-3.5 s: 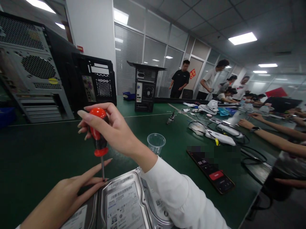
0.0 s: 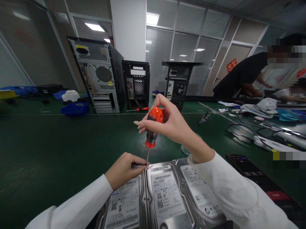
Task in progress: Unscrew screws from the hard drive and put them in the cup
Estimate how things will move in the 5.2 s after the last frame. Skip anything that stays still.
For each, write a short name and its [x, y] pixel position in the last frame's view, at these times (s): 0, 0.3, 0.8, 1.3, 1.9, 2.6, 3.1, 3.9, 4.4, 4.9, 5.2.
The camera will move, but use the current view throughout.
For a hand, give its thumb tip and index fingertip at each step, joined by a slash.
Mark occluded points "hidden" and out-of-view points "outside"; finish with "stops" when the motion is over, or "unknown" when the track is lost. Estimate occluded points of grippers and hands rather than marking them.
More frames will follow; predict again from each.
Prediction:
red and black screwdriver: [153, 133] [151, 133] [144, 133] [145, 133] [147, 133] [143, 132] [148, 131] [147, 108] [117, 131] [107, 134] [101, 135]
left hand: [149, 166]/[153, 167] [149, 165]/[150, 154] [149, 165]/[151, 157] [148, 166]/[151, 160] [149, 166]/[151, 158] [150, 163]/[150, 162] [149, 163]/[152, 160] [157, 124]/[155, 125] [131, 138]/[131, 141] unknown
right hand: [139, 125]/[155, 113] [134, 125]/[142, 115] [135, 120]/[130, 126] [134, 123]/[138, 125] [130, 132]/[141, 128] [131, 131]/[135, 128] [142, 129]/[137, 119] [142, 103]/[142, 88] [193, 135]/[191, 138] [184, 147]/[180, 145] [189, 149]/[187, 152]

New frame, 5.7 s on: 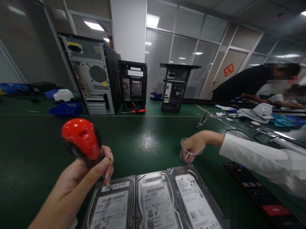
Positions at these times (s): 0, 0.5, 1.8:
red and black screwdriver: [86, 145] [92, 147] [85, 149]
left hand: [107, 156]/[109, 159] [111, 160]/[112, 162] [113, 162]/[114, 162]

